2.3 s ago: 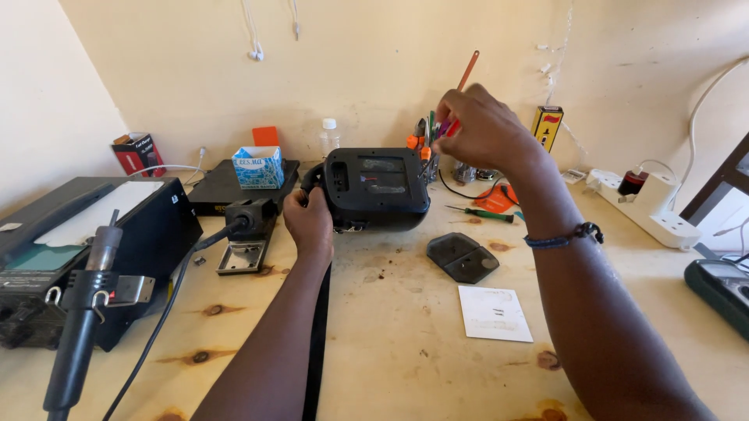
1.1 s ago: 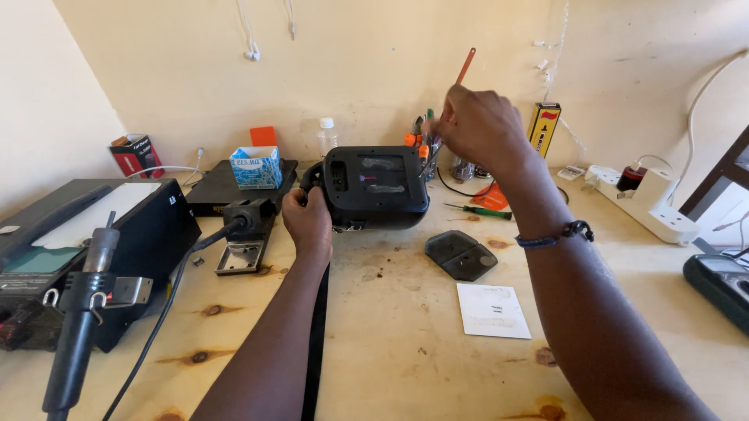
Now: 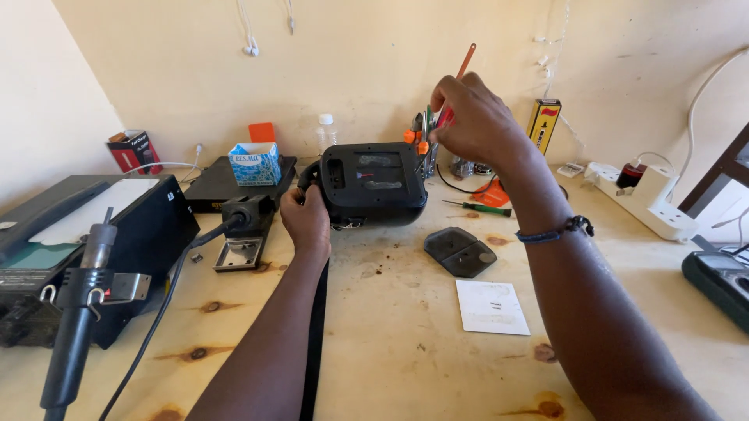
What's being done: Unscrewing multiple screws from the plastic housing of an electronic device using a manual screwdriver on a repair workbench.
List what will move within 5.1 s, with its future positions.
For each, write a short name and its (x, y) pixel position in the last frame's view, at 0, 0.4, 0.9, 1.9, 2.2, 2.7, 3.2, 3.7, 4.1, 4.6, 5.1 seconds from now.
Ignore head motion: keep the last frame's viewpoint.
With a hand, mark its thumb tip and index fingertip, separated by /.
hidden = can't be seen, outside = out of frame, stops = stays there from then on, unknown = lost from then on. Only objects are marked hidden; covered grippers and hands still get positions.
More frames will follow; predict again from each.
long red-handled screwdriver: (438, 127) (444, 120) (463, 102) (470, 156) (473, 159) (469, 111) (454, 111) (450, 112) (439, 116) (432, 130) (428, 132)
left hand: (314, 191)/(311, 197) (313, 195)/(311, 201) (312, 195)/(308, 201) (459, 230)/(455, 228) (460, 233)/(459, 227) (294, 193)/(299, 206) (305, 210)/(300, 180) (304, 208)/(312, 178) stops
right hand: (431, 139)/(436, 115) (439, 122)/(442, 106) (473, 101)/(469, 82) (477, 124)/(462, 126) (481, 123)/(464, 125) (481, 109)/(467, 107) (457, 104)/(459, 93) (456, 102)/(457, 94) (444, 110)/(442, 106) (437, 95)/(439, 103) (432, 98)/(432, 101)

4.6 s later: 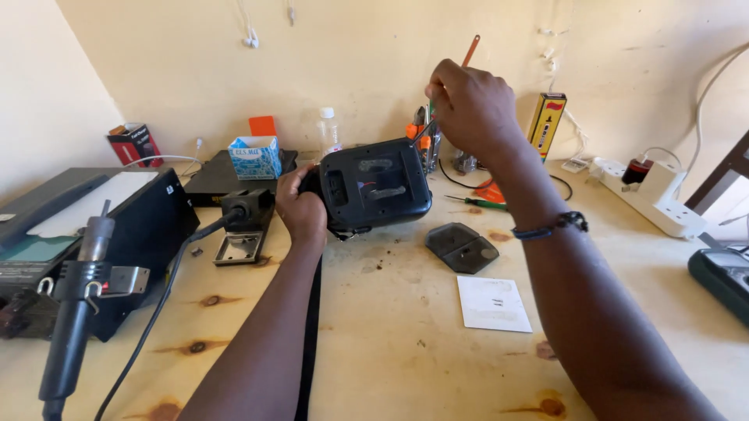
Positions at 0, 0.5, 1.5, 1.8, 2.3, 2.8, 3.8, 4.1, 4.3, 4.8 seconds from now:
long red-handled screwdriver: (432, 120) (427, 122) (429, 118) (428, 118) (431, 118) (430, 123) (463, 105) (472, 143) (473, 148) (472, 151)
left hand: (304, 201)/(313, 166) (304, 200)/(312, 166) (308, 201)/(312, 169) (308, 201)/(314, 168) (307, 202)/(312, 169) (308, 200)/(315, 169) (301, 203)/(314, 175) (296, 199)/(311, 189) (329, 170)/(327, 156) (463, 226)/(460, 221)
right hand: (436, 84)/(439, 93) (431, 87)/(432, 90) (453, 111)/(431, 105) (446, 107)/(428, 99) (450, 118)/(433, 108) (424, 104)/(435, 94) (478, 88)/(466, 83) (487, 109)/(471, 108) (489, 112)/(475, 113) (478, 118)/(466, 121)

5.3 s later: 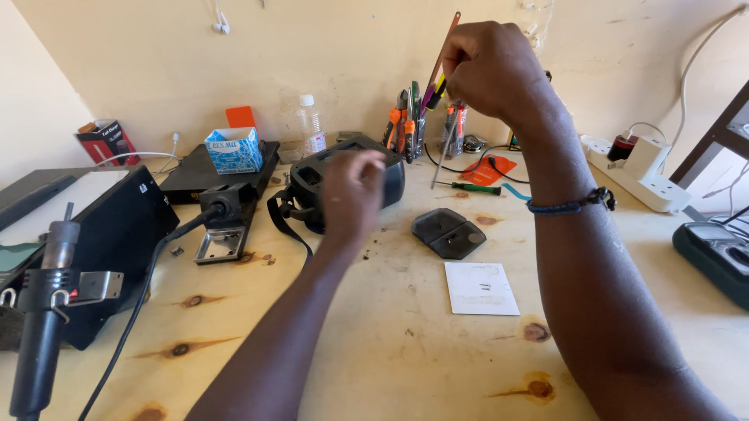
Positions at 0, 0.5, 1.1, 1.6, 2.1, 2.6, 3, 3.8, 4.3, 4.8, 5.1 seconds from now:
black portable speaker with strap: (349, 179) (347, 182) (366, 175) stops
long red-handled screwdriver: (453, 123) (416, 92) (393, 96) (384, 106) (383, 122) (383, 119) (384, 110) (376, 116) stops
left hand: (375, 162)/(380, 156) (279, 184)/(288, 184) (297, 167)/(306, 158) stops
right hand: (475, 85)/(456, 87) (416, 79)/(422, 69) (397, 85)/(402, 79) (389, 95)/(385, 95) (375, 89)/(393, 96) (358, 93)/(394, 78) (356, 115)/(380, 81) (361, 95)/(384, 91) (401, 109)/(371, 102) (379, 125)/(374, 98) (408, 120)/(375, 110)

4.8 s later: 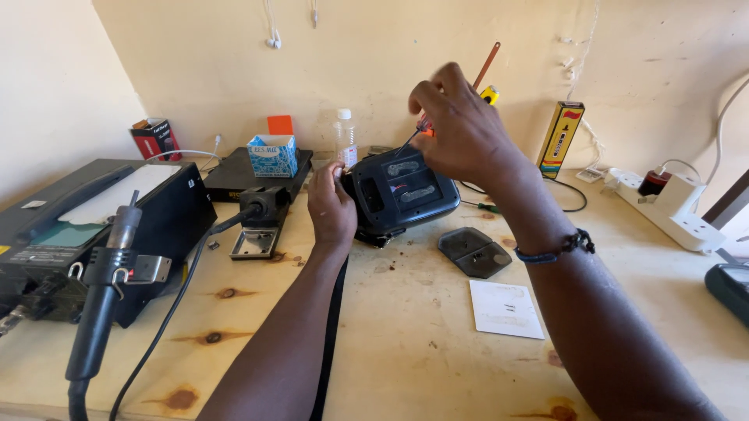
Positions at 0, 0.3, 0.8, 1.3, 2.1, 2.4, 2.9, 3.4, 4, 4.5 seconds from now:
black portable speaker with strap: (404, 192) (404, 190) (404, 189) (400, 187) (390, 186) (390, 186) (390, 186) (385, 186) (398, 181) (409, 186)
long red-handled screwdriver: (419, 129) (420, 127) (423, 123) (448, 107) (488, 155) (491, 155) (488, 127) (439, 114) (417, 119) (410, 129)
left hand: (336, 175)/(342, 164) (337, 174)/(342, 165) (336, 174)/(341, 165) (333, 172)/(339, 167) (444, 195)/(447, 194) (477, 231)/(474, 225) (332, 155)/(336, 153) (318, 174)/(327, 193) (339, 162)/(353, 161) (353, 165)/(362, 161)
right hand: (420, 140)/(419, 115) (449, 138)/(418, 126) (444, 116)/(426, 118) (464, 105)/(459, 91) (502, 110)/(492, 119) (498, 128)/(486, 128) (513, 103)/(499, 106) (444, 110)/(448, 100) (424, 113)/(426, 108) (390, 131)/(408, 132)

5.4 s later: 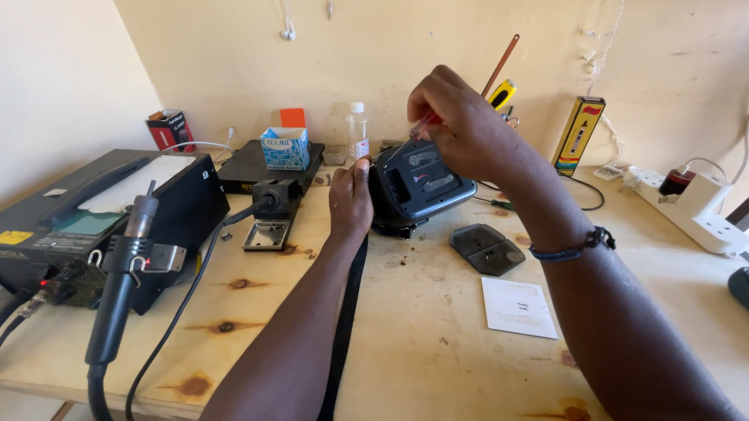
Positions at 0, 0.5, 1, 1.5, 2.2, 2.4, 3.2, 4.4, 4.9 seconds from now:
long red-handled screwdriver: (418, 129) (417, 128) (423, 128) (418, 137) (421, 129) (412, 134) (457, 109) (527, 158) (571, 124)
left hand: (361, 165)/(368, 158) (358, 164)/(367, 155) (355, 164)/(367, 156) (355, 165)/(367, 157) (353, 165)/(366, 156) (353, 165)/(365, 156) (350, 164)/(364, 159) (482, 235)/(480, 231) (365, 150)/(366, 144)
right hand: (438, 130)/(419, 124) (432, 136)/(413, 131) (400, 139)/(422, 104) (423, 115)/(422, 118) (402, 120)/(426, 117) (437, 129)/(417, 118) (461, 99)/(464, 90) (516, 132)/(503, 136) (553, 120)/(547, 116)

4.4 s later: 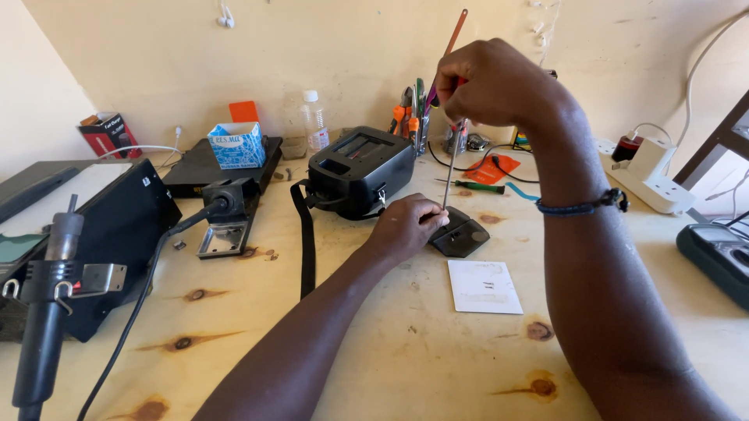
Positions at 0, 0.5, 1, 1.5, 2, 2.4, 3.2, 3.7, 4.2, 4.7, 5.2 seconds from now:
black portable speaker with strap: (362, 172) (362, 172) (362, 172) (365, 171) (363, 167) (361, 165) (344, 157) (372, 163) (379, 158) (379, 155) (388, 166)
long red-handled screwdriver: (456, 138) (497, 96) (530, 217) (493, 198) stops
small green screwdriver: (476, 186) (476, 186) (476, 186) (472, 178) (488, 75) (464, 90) (464, 90) hidden hidden hidden hidden
left hand: (447, 218)/(445, 214) (317, 141)/(318, 134) (305, 181)/(309, 180) (312, 187)/(311, 181) (312, 182)/(312, 179) (303, 178)/(311, 191) (311, 147)/(315, 150) (321, 143)/(319, 132) (338, 152)/(333, 133) (410, 178)/(329, 112) (407, 181)/(351, 105)
right hand: (467, 110)/(455, 115) (505, 95)/(499, 91) (529, 204)/(519, 194) (488, 177)/(485, 172) (497, 56)/(498, 55) (468, 105)/(488, 75) (348, 185)/(341, 156) (377, 113)/(377, 104) (408, 96)/(400, 90) (405, 148)/(393, 96) (429, 116)/(407, 112)

